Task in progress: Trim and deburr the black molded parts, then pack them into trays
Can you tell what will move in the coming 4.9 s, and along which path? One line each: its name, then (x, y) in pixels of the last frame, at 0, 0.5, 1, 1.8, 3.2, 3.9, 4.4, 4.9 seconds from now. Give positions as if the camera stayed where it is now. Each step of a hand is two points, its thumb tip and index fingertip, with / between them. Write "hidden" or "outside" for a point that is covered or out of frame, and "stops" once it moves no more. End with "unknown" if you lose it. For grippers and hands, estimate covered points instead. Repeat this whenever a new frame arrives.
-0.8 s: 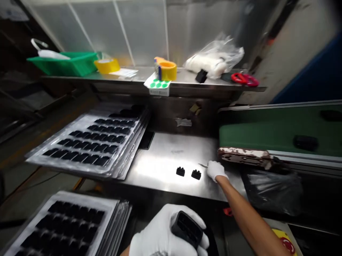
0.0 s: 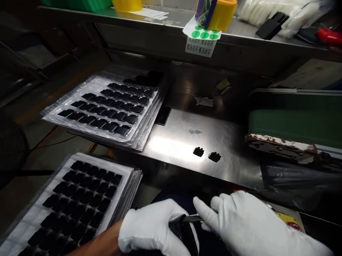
black molded housing: (183, 232) (175, 252) (174, 237) (183, 225) (228, 194) outside outside outside
slim metal utility knife: (194, 218) (181, 239) (195, 227) (192, 232) (245, 165) hidden hidden hidden
left hand: (175, 247)/(166, 240) outside outside/(193, 250) outside/(199, 243) (226, 188)/(234, 197) outside outside outside
right hand: (208, 219)/(200, 204) (206, 227)/(197, 230) (210, 227)/(196, 202) (200, 231)/(198, 218) (237, 201)/(229, 184) outside outside outside

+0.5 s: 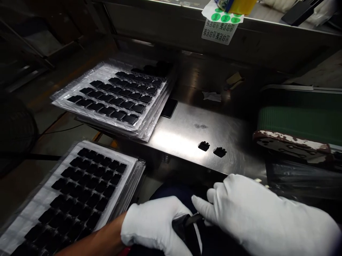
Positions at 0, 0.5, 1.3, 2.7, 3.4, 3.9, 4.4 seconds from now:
black molded housing: (186, 232) (184, 218) (194, 208) (234, 185) outside outside outside
slim metal utility knife: (196, 218) (211, 207) (205, 213) (253, 159) hidden hidden hidden
left hand: outside/(194, 250) outside/(203, 231) (220, 255)/(210, 225) (232, 180)/(241, 188) outside outside outside
right hand: (217, 211)/(208, 213) (222, 211)/(207, 188) (208, 216)/(207, 204) (243, 193)/(236, 176) outside outside outside

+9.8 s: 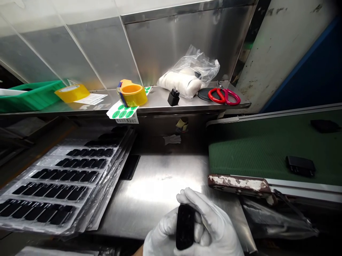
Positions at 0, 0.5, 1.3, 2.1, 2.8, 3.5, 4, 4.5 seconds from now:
black molded housing: (185, 226) (189, 203) (188, 199) (205, 224) outside outside outside outside
right hand: outside/(185, 193) (197, 203)/(192, 192) (194, 203)/(188, 192) (200, 213)/(198, 203) (228, 248)/(228, 250) unknown

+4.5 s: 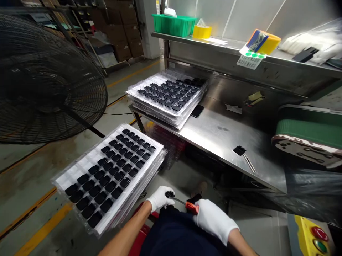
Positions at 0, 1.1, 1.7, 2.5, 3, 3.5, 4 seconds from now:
black molded housing: (169, 194) (166, 203) (167, 183) (213, 171) (271, 131) (271, 123) (271, 102)
orange air blow gun: (191, 207) hidden (193, 206) (231, 199) (261, 186) hidden hidden
left hand: (175, 199)/(175, 197) (171, 201)/(172, 202) (167, 175)/(172, 175) (214, 174)/(217, 170) (283, 134)/(269, 135) (283, 132)/(274, 121) (290, 100)/(273, 96)

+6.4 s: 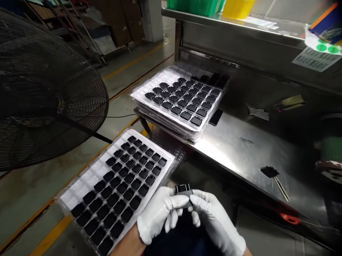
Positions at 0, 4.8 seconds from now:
black molded housing: (269, 171) (268, 145)
left hand: (188, 200)/(185, 215) (340, 149)/(327, 145)
right hand: (189, 193)/(183, 205) (320, 176)/(313, 178)

